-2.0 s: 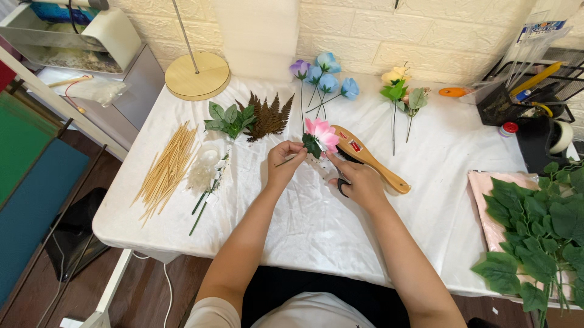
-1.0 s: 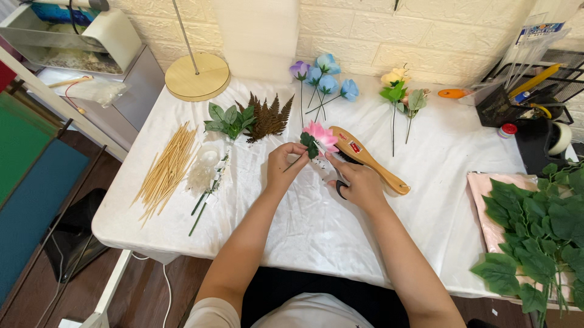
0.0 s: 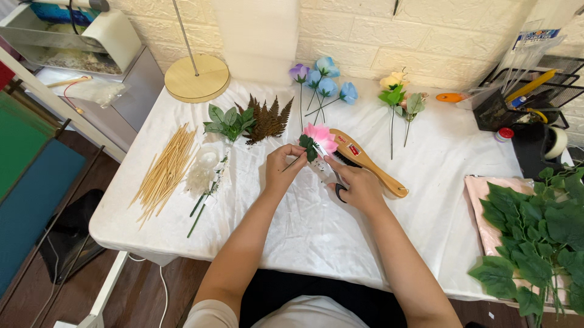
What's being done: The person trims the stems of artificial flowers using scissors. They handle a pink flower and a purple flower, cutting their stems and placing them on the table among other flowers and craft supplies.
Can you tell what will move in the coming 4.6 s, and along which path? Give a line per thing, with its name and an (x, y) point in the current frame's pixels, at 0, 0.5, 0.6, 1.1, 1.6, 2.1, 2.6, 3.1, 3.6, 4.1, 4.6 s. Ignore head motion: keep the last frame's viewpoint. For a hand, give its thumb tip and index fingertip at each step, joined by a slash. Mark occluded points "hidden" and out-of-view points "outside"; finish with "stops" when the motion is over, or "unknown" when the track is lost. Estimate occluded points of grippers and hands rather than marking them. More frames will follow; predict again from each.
pink artificial flower: (318, 141) (318, 140) (318, 140) (316, 141) (315, 142) (316, 141) (323, 146) (340, 169) (339, 169) (337, 168) (337, 164)
black-handled scissors: (335, 173) (336, 172) (336, 172) (336, 172) (341, 171) (336, 173) (361, 161) (354, 163) stops
left hand: (306, 155)/(304, 157) (306, 155)/(305, 156) (307, 155)/(305, 156) (306, 155)/(304, 157) (306, 155)/(304, 157) (305, 154)/(304, 156) (304, 153)/(303, 154) (332, 177)/(330, 163) (329, 175)/(328, 169) (328, 173)/(329, 172) (333, 175)/(329, 172)
right hand: (328, 187)/(326, 160) (328, 185)/(326, 159) (328, 186)/(326, 159) (328, 187)/(327, 158) (330, 184)/(331, 154) (327, 188)/(327, 159) (341, 164)/(364, 138) (339, 169)/(354, 140) (339, 169)/(353, 140) (333, 171)/(350, 139) (338, 172)/(355, 139)

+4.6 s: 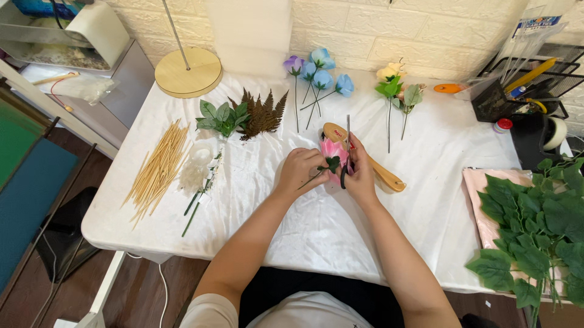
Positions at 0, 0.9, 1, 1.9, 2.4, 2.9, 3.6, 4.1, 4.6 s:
pink artificial flower: (333, 159) (351, 150) (352, 149) (316, 127) (302, 131) (322, 174) (315, 135) (287, 122) (288, 123)
black-handled scissors: (348, 156) (364, 152) (366, 152) (331, 173) (342, 169) (345, 159) (346, 159) (345, 159) (329, 166)
left hand: (330, 172)/(325, 169) (324, 173)/(322, 162) (322, 171)/(321, 160) (300, 148)/(302, 147) (292, 152)/(295, 147) (306, 169)/(314, 156) (302, 152)/(303, 139) (288, 141)/(295, 137) (296, 145)/(292, 134)
right hand: (335, 168)/(351, 134) (349, 156)/(372, 132) (352, 156)/(374, 133) (317, 180)/(326, 152) (323, 174)/(340, 148) (331, 166)/(338, 146) (330, 165)/(348, 139) (334, 167)/(347, 140) (334, 186)/(329, 155)

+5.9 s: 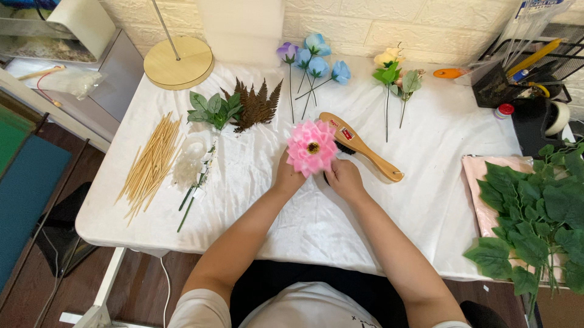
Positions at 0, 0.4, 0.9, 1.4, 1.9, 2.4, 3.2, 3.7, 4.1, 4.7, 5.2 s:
pink artificial flower: (312, 148) (311, 151) (272, 115) (270, 110) (284, 107) (353, 76) (363, 76) stops
black-handled scissors: (328, 176) (330, 180) (325, 164) (327, 165) (347, 141) (375, 131) (371, 134) (366, 136) (372, 136) (322, 164) (335, 170)
purple artificial flower with white streaks: hidden hidden hidden hidden hidden hidden outside outside outside (318, 57) (342, 123)
left hand: (319, 160)/(309, 143) (316, 158)/(306, 143) (283, 133)/(271, 119) (266, 131)/(265, 130) (284, 134)/(288, 128) (353, 101)/(350, 92) outside outside outside (317, 75)/(306, 61) (339, 133)/(332, 105)
right hand: (326, 165)/(326, 171) (330, 166)/(324, 159) (329, 171)/(325, 157) (331, 182)/(325, 155) (342, 158)/(346, 131) (351, 147)/(379, 121) (357, 146)/(374, 124) (357, 148)/(368, 126) (356, 147)/(375, 124) (324, 182)/(318, 155) (336, 153)/(334, 149)

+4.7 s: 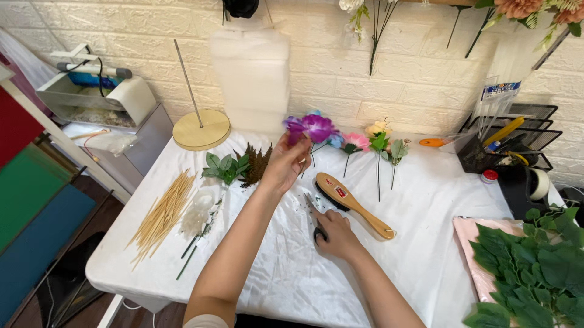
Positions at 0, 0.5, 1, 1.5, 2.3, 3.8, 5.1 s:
purple artificial flower with white streaks: (310, 128) (333, 182) (315, 184) (315, 185) (319, 188) (298, 181) (290, 181)
left hand: (308, 143)/(300, 132) (328, 191)/(322, 167) (322, 193)/(317, 186) (328, 194)/(320, 188) (330, 201)/(319, 188) (304, 183)/(295, 185) (297, 182)/(282, 192)
right hand: (318, 237)/(313, 211) (328, 208)/(325, 205) (325, 214)/(323, 214) (334, 210)/(330, 204) (335, 210)/(326, 204) (321, 235)/(324, 214) (308, 246)/(306, 210)

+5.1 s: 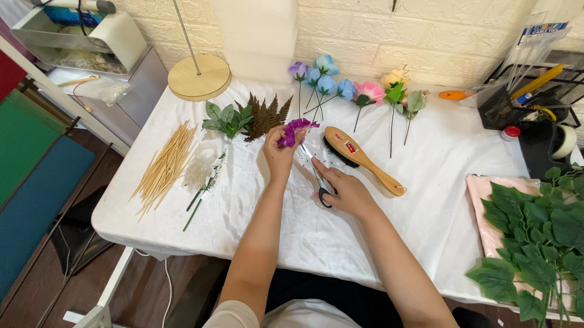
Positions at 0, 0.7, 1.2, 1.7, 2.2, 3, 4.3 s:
right hand: (315, 197)/(314, 161) (321, 195)/(317, 160) (325, 194)/(320, 164) (330, 189)/(322, 162) (328, 191)/(322, 163) stops

